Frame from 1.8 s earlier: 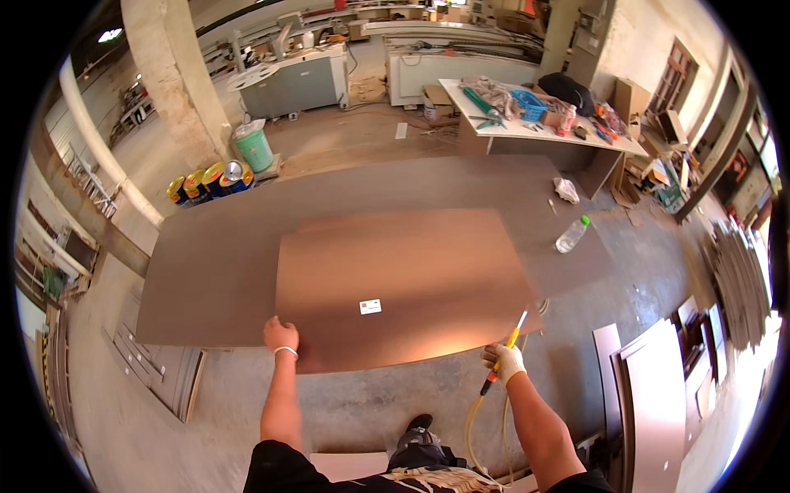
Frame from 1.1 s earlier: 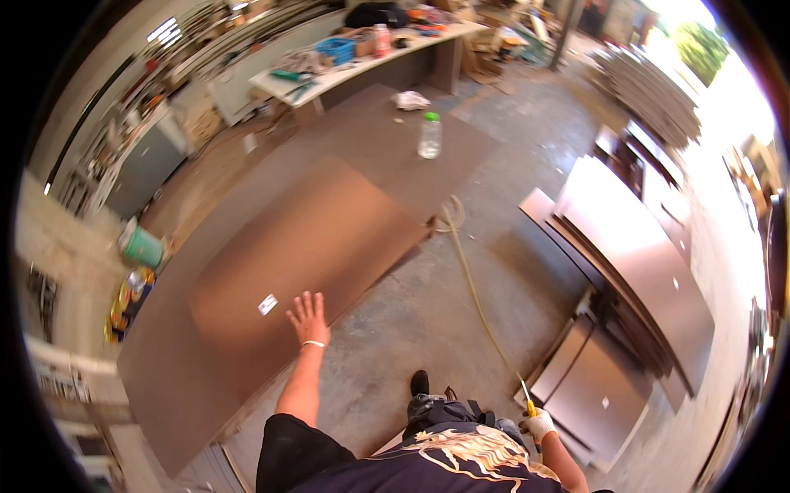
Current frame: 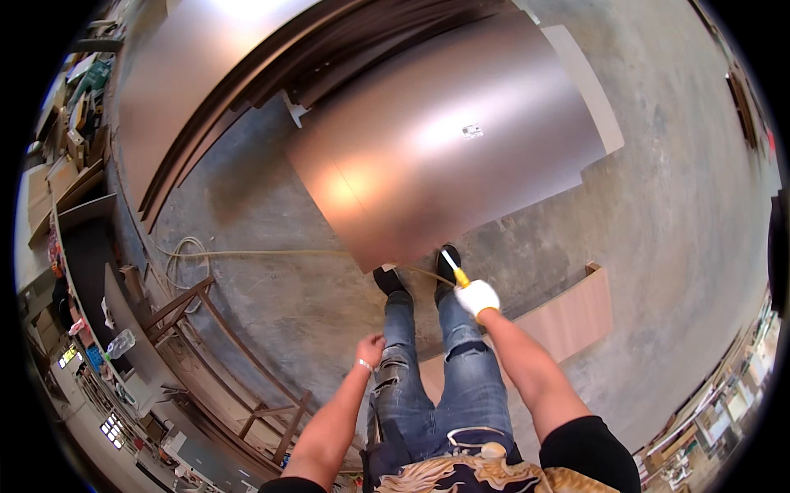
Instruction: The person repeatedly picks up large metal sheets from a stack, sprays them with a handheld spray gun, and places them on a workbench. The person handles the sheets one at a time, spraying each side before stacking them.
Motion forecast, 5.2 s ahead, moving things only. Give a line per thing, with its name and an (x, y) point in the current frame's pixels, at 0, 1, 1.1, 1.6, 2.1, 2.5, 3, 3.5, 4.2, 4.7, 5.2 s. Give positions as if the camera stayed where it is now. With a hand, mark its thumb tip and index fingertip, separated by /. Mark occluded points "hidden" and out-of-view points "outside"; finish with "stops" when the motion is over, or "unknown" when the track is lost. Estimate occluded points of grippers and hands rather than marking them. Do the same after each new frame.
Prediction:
yellow air spray gun with hose: (462, 279) (556, 251) (553, 249) (555, 210) (562, 172) (490, 176) (568, 123) (475, 99) (362, 158) (364, 202) (423, 261)
copper-colored labeled sheet: (438, 142) (433, 156) (431, 160) (429, 164) (423, 161) (422, 154) (403, 161) (392, 168) (384, 171) (383, 172) (386, 177)
left hand: (384, 336)/(384, 334) (390, 286)/(392, 291) (379, 292)/(381, 298) (368, 293)/(362, 298) (365, 278)/(349, 277) (368, 280)/(349, 276) (369, 281)/(351, 278) (374, 278)/(354, 278) (368, 274)/(360, 272) (358, 263)/(361, 267) (365, 271)/(368, 279)
right hand: (462, 285)/(472, 291) (550, 262)/(547, 274) (542, 260)/(540, 273) (548, 223)/(547, 234) (558, 187)/(558, 191) (501, 179)/(508, 187) (564, 137)/(564, 137) (478, 119)/(480, 123) (375, 173)/(384, 177) (375, 210)/(386, 213) (431, 266)/(439, 269)

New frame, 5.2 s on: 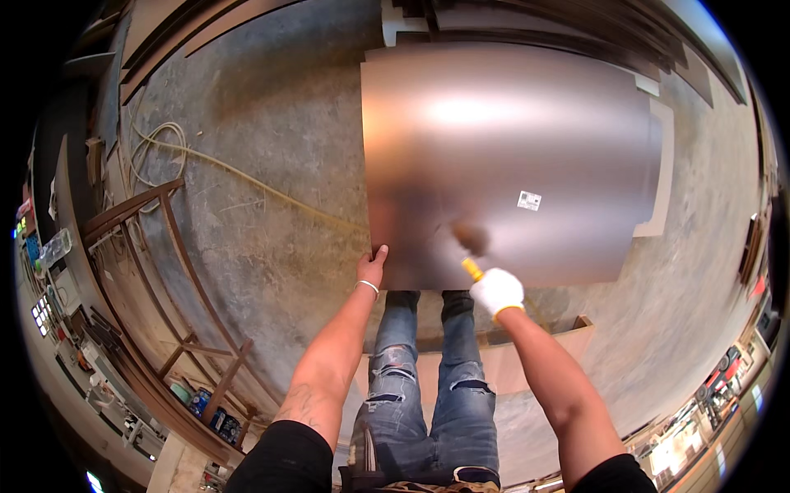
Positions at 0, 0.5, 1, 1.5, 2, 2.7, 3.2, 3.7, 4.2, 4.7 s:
yellow air spray gun with hose: (473, 269) (456, 301) (448, 331) (582, 328) (547, 353) (524, 361) (652, 333) (659, 255) (643, 285) (177, 255)
copper-colored labeled sheet: (500, 166) (503, 173) (505, 171) (502, 174) (488, 174) (497, 203) (513, 214) (561, 255) (333, 420) (171, 447)
left hand: (387, 246)/(382, 253) (383, 230)/(378, 231) (373, 225)/(368, 227) (355, 239)/(345, 245) (333, 264)/(323, 274) (343, 282)/(337, 290) (353, 295)/(345, 302) (338, 310)/(329, 323) (263, 414)/(273, 417) (259, 463)/(272, 459)
right hand: (483, 280)/(486, 284) (469, 312)/(472, 314) (462, 341)/(465, 343) (567, 332)/(566, 335) (535, 359)/(528, 361) (530, 362)/(528, 361) (647, 323)/(644, 322) (651, 255)/(648, 257) (626, 288)/(626, 275) (201, 283)/(194, 254)

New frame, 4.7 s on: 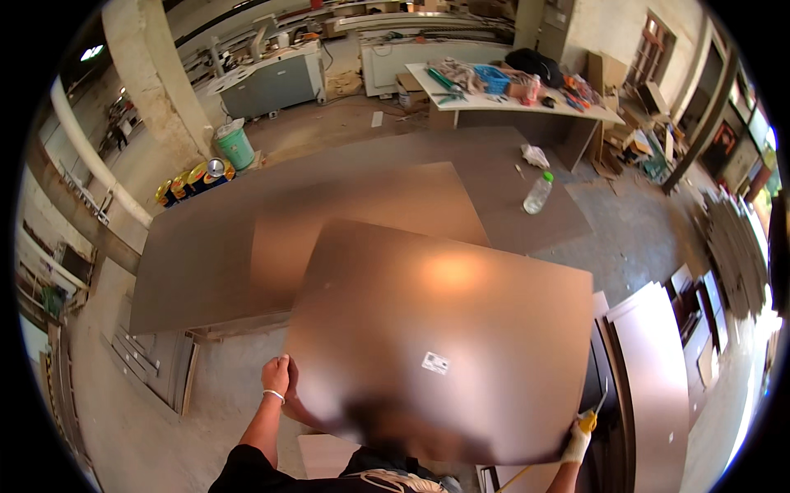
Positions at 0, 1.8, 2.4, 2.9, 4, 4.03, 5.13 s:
yellow air spray gun with hose: (588, 422) outside (491, 486) outside (539, 490) outside outside
copper-colored labeled sheet: (442, 339) (412, 215) hidden hidden hidden hidden hidden
copper-colored labeled sheet: (577, 484) (577, 484) (577, 484) (555, 481) (556, 472) stops
left hand: (285, 355)/(285, 369) (412, 369)/(408, 364) (480, 449)/(477, 445) (495, 448)/(491, 445) (485, 436)/(478, 427) (487, 437)/(480, 428) (493, 424)/(483, 423)
right hand: (573, 422)/(575, 415) outside (488, 488)/(478, 492) outside outside outside outside

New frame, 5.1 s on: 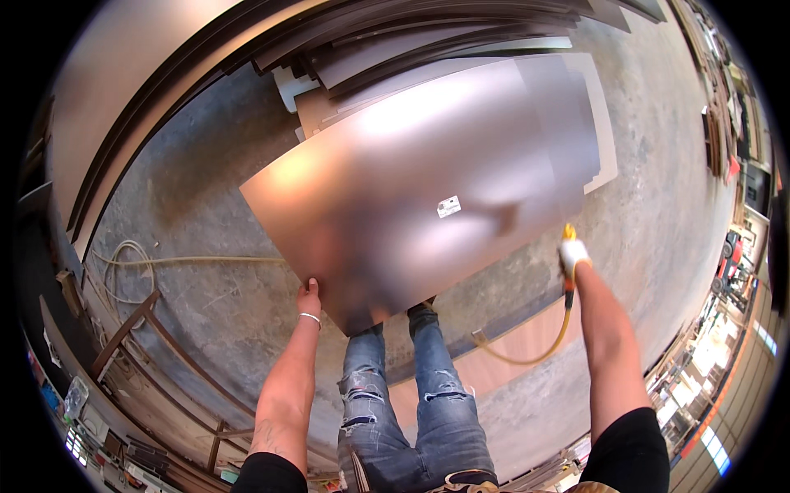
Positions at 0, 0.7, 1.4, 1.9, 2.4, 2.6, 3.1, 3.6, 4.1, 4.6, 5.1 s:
yellow air spray gun with hose: (569, 234) (342, 223) (495, 353) (470, 363) (553, 262) (564, 236) (536, 186) (515, 210) (490, 267) (142, 446) (129, 474)
copper-colored labeled sheet: (407, 191) (411, 197) (418, 205) (427, 202) (422, 201) (421, 208) (381, 268) (359, 321) (294, 432) outside outside
left hand: (311, 275)/(315, 279) (308, 269)/(316, 272) (290, 295)/(296, 304) (291, 304)/(300, 305) (305, 314)/(317, 318) (302, 323)/(316, 327) (273, 388)/(284, 386) (282, 415)/(297, 421) outside outside outside
right hand: (561, 247)/(559, 252) (348, 240)/(357, 251) (493, 355)/(493, 358) (468, 363)/(467, 362) (541, 263)/(539, 261) (553, 228)/(549, 230) (528, 196)/(533, 193) (504, 223)/(507, 218) (467, 272)/(467, 267) (163, 448)/(156, 441) (141, 474)/(140, 469)

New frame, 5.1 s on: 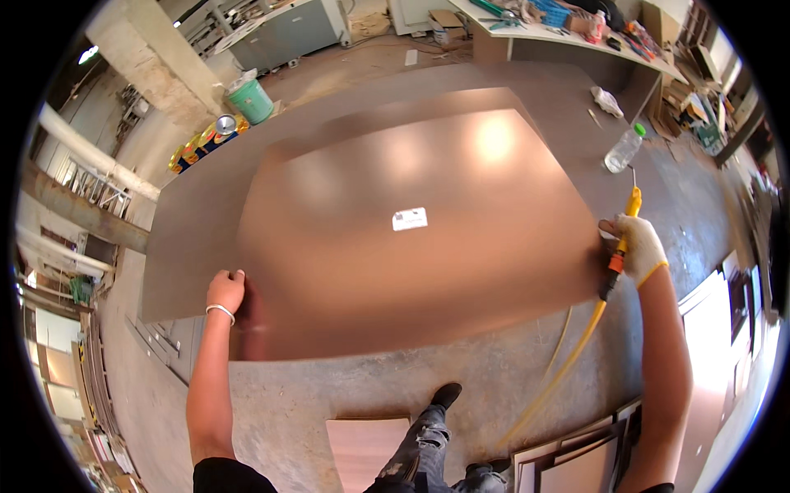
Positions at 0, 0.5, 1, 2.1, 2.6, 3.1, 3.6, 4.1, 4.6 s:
yellow air spray gun with hose: (632, 207) (597, 409) outside outside outside outside outside outside outside
copper-colored labeled sheet: (413, 240) (459, 192) stops
copper-colored labeled sheet: outside outside outside (559, 485) (560, 482) (564, 486) (565, 488) outside (554, 476)
left hand: (241, 276)/(234, 285) (366, 290)/(355, 247) (433, 368)/(432, 353) (522, 452)/(516, 444) (516, 440)/(504, 428) (527, 435)/(509, 429) (535, 435)/(521, 429) (533, 430)/(513, 423) (513, 436)/(493, 438)
right hand: (616, 222)/(611, 222) (580, 413)/(585, 406) (504, 487)/(497, 486) outside outside outside outside outside outside

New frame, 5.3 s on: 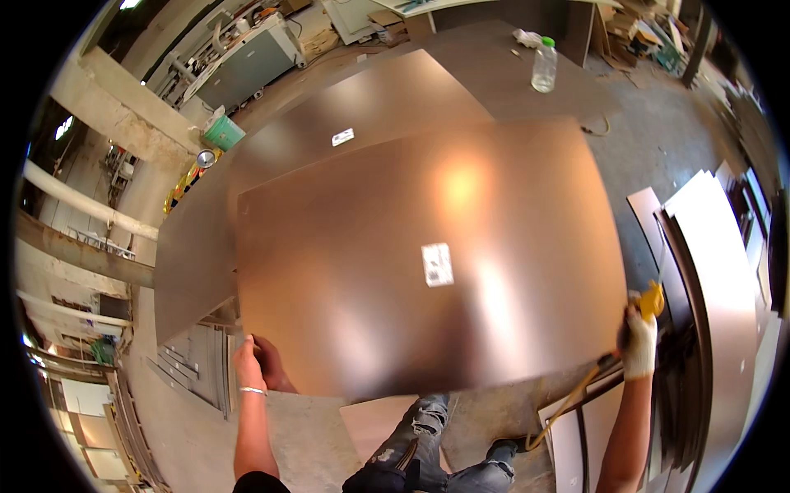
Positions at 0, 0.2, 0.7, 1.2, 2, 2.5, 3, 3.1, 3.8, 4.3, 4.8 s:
yellow air spray gun with hose: (649, 302) (602, 207) (578, 216) (557, 442) (610, 418) outside (545, 464) (558, 482) outside outside outside
copper-colored labeled sheet: (426, 259) (379, 219) (370, 141) (370, 141) hidden hidden hidden hidden hidden hidden hidden
narrow copper-colored labeled sheet: (639, 424) (639, 424) (639, 424) (639, 424) (627, 440) (615, 446) (615, 447) (618, 444) (608, 449) (606, 450) (583, 429)
left hand: (247, 334)/(256, 351) (236, 312)/(244, 324) (334, 267)/(321, 236) (304, 192)/(296, 172) (581, 383)/(571, 371) (534, 394)/(523, 383) (538, 379)/(518, 376) (540, 376)/(523, 375) (516, 364)/(501, 366) (511, 371)/(489, 371) (527, 377)/(505, 384)
right hand: (631, 307)/(632, 297) (579, 216)/(579, 210) (555, 211)/(557, 210) (549, 431)/(548, 434) (604, 430)/(597, 430) outside (543, 475)/(537, 477) (554, 487)/(546, 489) outside outside outside

